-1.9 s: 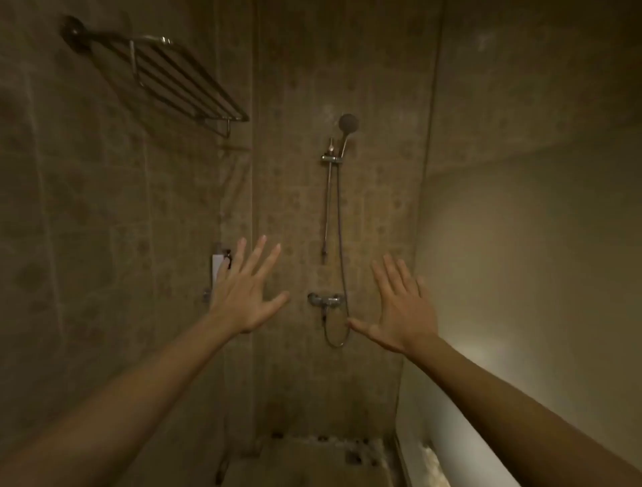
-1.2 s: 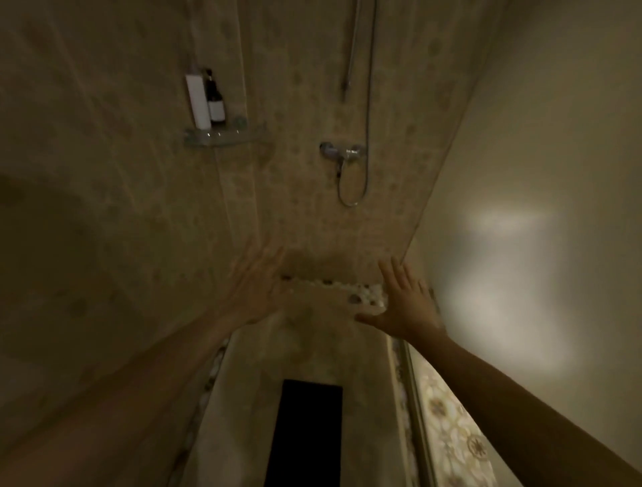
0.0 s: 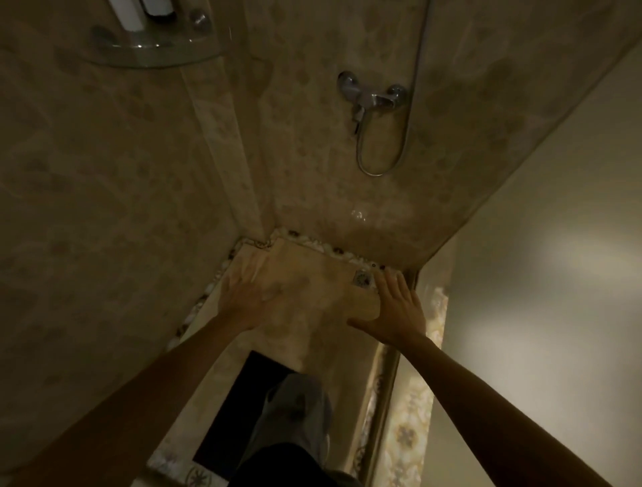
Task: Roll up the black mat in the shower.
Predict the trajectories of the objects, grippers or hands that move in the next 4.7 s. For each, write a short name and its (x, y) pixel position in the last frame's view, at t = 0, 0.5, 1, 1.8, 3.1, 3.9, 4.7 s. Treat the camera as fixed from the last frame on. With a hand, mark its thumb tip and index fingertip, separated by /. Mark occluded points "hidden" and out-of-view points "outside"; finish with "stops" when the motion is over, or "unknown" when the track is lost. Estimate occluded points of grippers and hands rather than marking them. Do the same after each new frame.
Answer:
left hand: (285, 289)/(264, 258) (269, 253)/(242, 236) (191, 315)/(149, 327) (259, 390)/(253, 428) (287, 370)/(278, 379) (281, 378)/(272, 389) (271, 398)/(265, 405)
right hand: (345, 317)/(380, 267) (323, 250)/(326, 209) (228, 274)/(193, 240) (230, 356)/(194, 384) (263, 359)/(262, 368) (257, 369)/(255, 379) (251, 380)/(253, 391)

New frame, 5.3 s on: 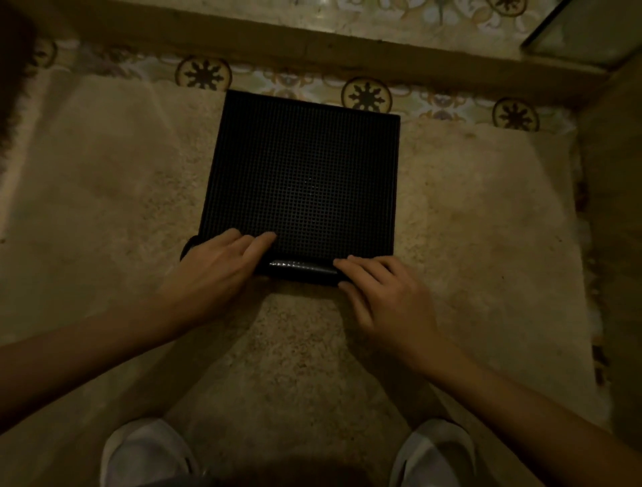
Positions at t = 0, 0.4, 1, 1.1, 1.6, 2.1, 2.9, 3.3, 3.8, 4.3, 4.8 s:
left hand: (244, 280)/(266, 236) (272, 255)/(276, 237) (258, 254)/(271, 211) (259, 245)/(272, 209) (274, 274)/(279, 252) (278, 304)/(275, 241) (281, 260)/(278, 223) (284, 250)/(283, 202) (277, 181)/(272, 182) (294, 190)/(276, 166) (296, 171)/(283, 140)
right hand: (345, 282)/(340, 260) (345, 271)/(344, 244) (342, 270)/(344, 227) (342, 262)/(346, 223) (350, 274)/(352, 254) (355, 270)/(358, 246) (333, 260)/(334, 225) (326, 218)/(337, 202) (323, 195)/(333, 186) (331, 188)/(335, 163) (325, 155)/(332, 142)

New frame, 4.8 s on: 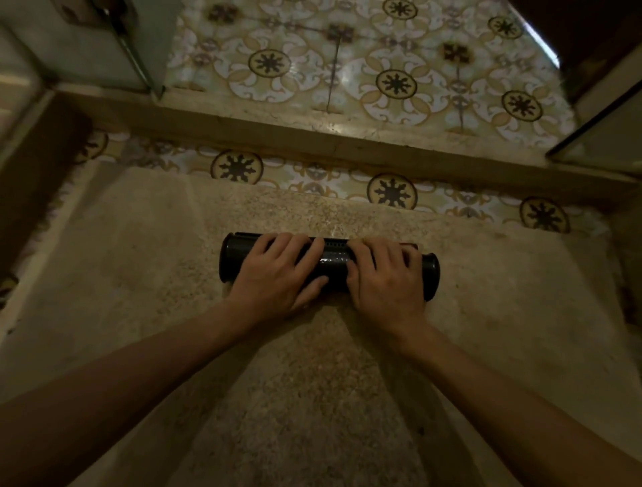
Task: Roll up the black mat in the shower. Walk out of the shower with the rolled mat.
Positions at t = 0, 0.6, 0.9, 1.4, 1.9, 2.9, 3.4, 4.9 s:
left hand: (321, 273)/(310, 238) (323, 269)/(317, 217) (316, 258)/(320, 206) (302, 252)/(313, 213) (291, 262)/(316, 203) unknown
right hand: (353, 259)/(359, 243) (328, 277)/(352, 224) (340, 267)/(346, 213) (347, 256)/(351, 218) (373, 277)/(365, 220) unknown

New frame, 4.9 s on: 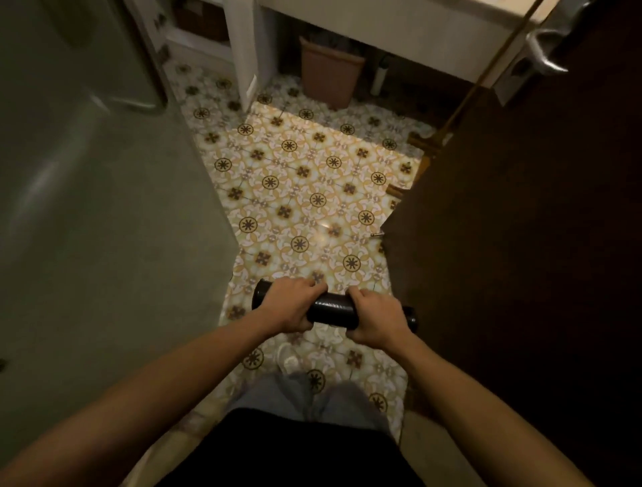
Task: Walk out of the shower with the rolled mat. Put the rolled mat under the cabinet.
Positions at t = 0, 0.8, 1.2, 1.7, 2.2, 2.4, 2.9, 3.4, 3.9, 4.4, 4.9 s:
left hand: (310, 320)/(318, 294) (294, 125)/(292, 114) (239, 65)/(234, 59) (166, 12)/outside outside outside outside (170, 35)/(174, 26) (176, 31)/(181, 23) (179, 37)/(185, 25) (175, 32)/(184, 24)
right hand: (347, 327)/(350, 298) (322, 127)/(314, 109) (279, 65)/(270, 54) (217, 5)/outside outside outside outside (200, 44)/(204, 37) (204, 42)/(207, 31) stops

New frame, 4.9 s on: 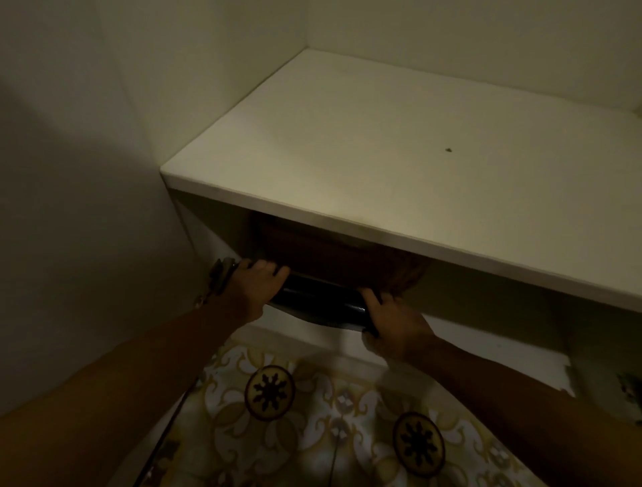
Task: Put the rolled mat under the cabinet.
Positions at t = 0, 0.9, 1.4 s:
left hand: (255, 298)/(284, 266) (256, 305)/(281, 255) (267, 310)/(295, 258)
right hand: (366, 332)/(361, 287) (361, 333)/(361, 275) (357, 346)/(355, 279)

